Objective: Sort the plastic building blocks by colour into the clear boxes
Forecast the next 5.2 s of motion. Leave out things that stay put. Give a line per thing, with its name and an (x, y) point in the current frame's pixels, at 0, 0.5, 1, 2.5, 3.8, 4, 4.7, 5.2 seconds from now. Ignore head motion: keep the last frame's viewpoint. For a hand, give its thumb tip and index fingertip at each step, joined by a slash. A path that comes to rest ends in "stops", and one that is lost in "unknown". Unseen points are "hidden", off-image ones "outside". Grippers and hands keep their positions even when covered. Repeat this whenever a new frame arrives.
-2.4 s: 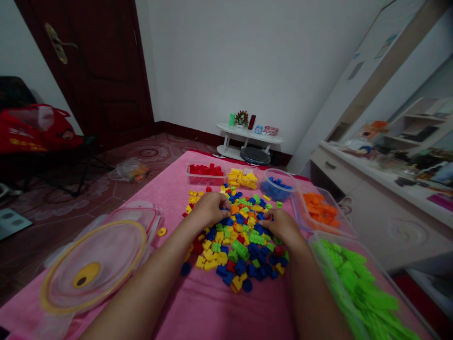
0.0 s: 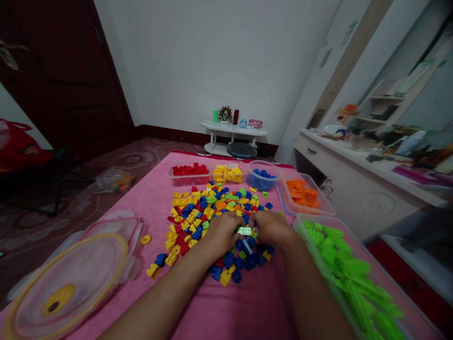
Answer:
handful of green blocks: (245, 230) (237, 200) (250, 200) (239, 209) hidden hidden hidden hidden
small green block: hidden hidden hidden hidden (273, 244) (273, 244) (267, 236) hidden
left hand: (241, 236)/(244, 230) (238, 207)/(234, 201) (225, 249)/(238, 246) (233, 202)/(237, 194) (226, 194)/(228, 192) (227, 196)/(228, 194) (222, 193)/(224, 191) (218, 193)/(221, 190)
right hand: (262, 241)/(253, 229) (236, 206)/(234, 198) (245, 196)/(244, 198) (237, 197)/(234, 197) (369, 246)/(364, 242) (322, 232)/(313, 226) (272, 239)/(266, 232) (317, 229)/(317, 216)

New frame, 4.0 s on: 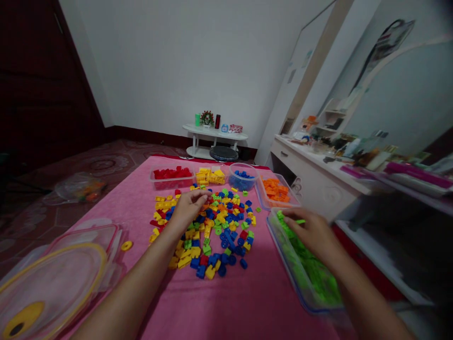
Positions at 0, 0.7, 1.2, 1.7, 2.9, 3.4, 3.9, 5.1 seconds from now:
handful of green blocks: hidden hidden hidden hidden (217, 210) (228, 191) (225, 210) (208, 200)
left hand: (210, 196)/(211, 194) (205, 194)/(207, 192) (202, 193)/(205, 191) (184, 194)/(186, 188) (187, 224)/(194, 221) unknown
right hand: (288, 220)/(282, 217) (251, 232)/(246, 227) (285, 219)/(285, 209) (218, 202)/(214, 197) (218, 213)/(215, 208) (231, 184)/(226, 185) (215, 216)/(217, 218) (216, 191)/(211, 192)

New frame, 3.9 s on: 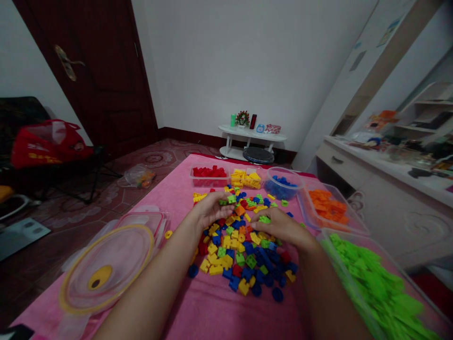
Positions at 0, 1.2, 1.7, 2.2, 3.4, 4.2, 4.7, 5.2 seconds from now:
handful of green blocks: (264, 219) (247, 206) (282, 203) hidden hidden hidden hidden hidden
left hand: (229, 199)/(231, 197) (257, 202)/(263, 198) (248, 195)/(256, 194) (247, 195)/(254, 195) (211, 186)/(214, 186) (219, 218)/(224, 217) (233, 207)/(236, 204) (231, 196)/(238, 202)
right hand: (253, 224)/(254, 227) (255, 196)/(250, 197) (291, 194)/(288, 191) unknown

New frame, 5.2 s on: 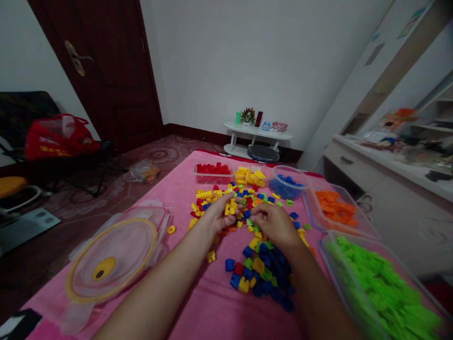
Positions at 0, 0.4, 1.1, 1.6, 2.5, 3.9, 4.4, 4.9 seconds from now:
handful of yellow blocks: (231, 208) (230, 202) (237, 210) (242, 217) (248, 163) hidden hidden hidden
left hand: (234, 193)/(241, 200) (242, 204)/(241, 206) (242, 223)/(244, 220) (247, 200)/(254, 211) (251, 151)/(250, 153) (235, 227)/(242, 224) (257, 228)/(272, 221) (249, 221)/(256, 218)
right hand: (252, 218)/(251, 217) (262, 226)/(257, 223) (264, 238)/(260, 234) (249, 212)/(249, 203) (279, 198)/(271, 200) unknown

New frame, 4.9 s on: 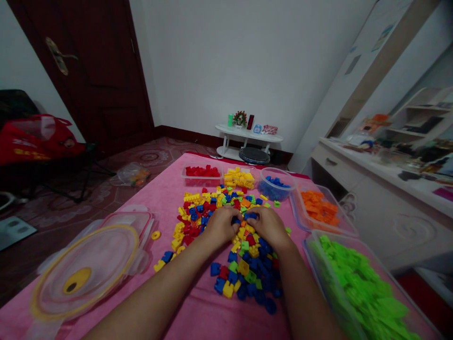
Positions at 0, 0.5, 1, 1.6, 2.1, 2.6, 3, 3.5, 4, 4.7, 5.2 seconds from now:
handful of blue blocks: (250, 216) (248, 206) (249, 215) (254, 211) (245, 212) (238, 211) (242, 210) (275, 179) hidden hidden hidden
left hand: (236, 224)/(243, 220) (234, 200)/(236, 192) (213, 207)/(218, 204) (218, 233)/(223, 227) (235, 209)/(233, 203) (234, 207)/(240, 199) (233, 203)/(238, 187) (232, 198)/(239, 194) (227, 195)/(233, 192) (223, 191)/(228, 188) (228, 201)/(232, 199)
right hand: (250, 218)/(247, 212) (252, 200)/(249, 201) (250, 218)/(249, 208) (248, 211)/(250, 210) (254, 196)/(244, 199) (242, 198)/(238, 200) (248, 197)/(246, 200) (295, 157)/(279, 164) (264, 296)/(269, 247) (223, 228)/(233, 206) (268, 229)/(269, 221)

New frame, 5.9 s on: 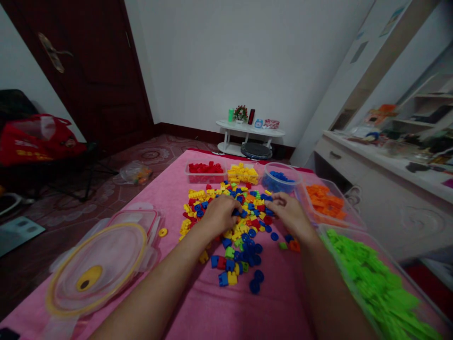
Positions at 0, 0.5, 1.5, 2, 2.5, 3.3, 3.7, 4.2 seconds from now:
handful of blue blocks: (269, 210) (249, 212) (252, 210) (255, 208) (280, 174) hidden hidden hidden
handful of blue blocks: hidden hidden hidden hidden hidden hidden (261, 210) (250, 203)
left hand: (236, 218)/(241, 212) (247, 201)/(249, 190) (240, 199)/(244, 188) (244, 207)/(251, 189) (241, 200)/(246, 189) (249, 263)/(261, 251) (248, 240)/(252, 237) (237, 198)/(241, 195)
right hand: (265, 203)/(269, 202) (256, 193)/(246, 199) (254, 198)/(248, 200) (256, 195)/(254, 196) (301, 153)/(283, 160) (272, 235)/(267, 227) (266, 215)/(261, 211) (251, 195)/(248, 198)

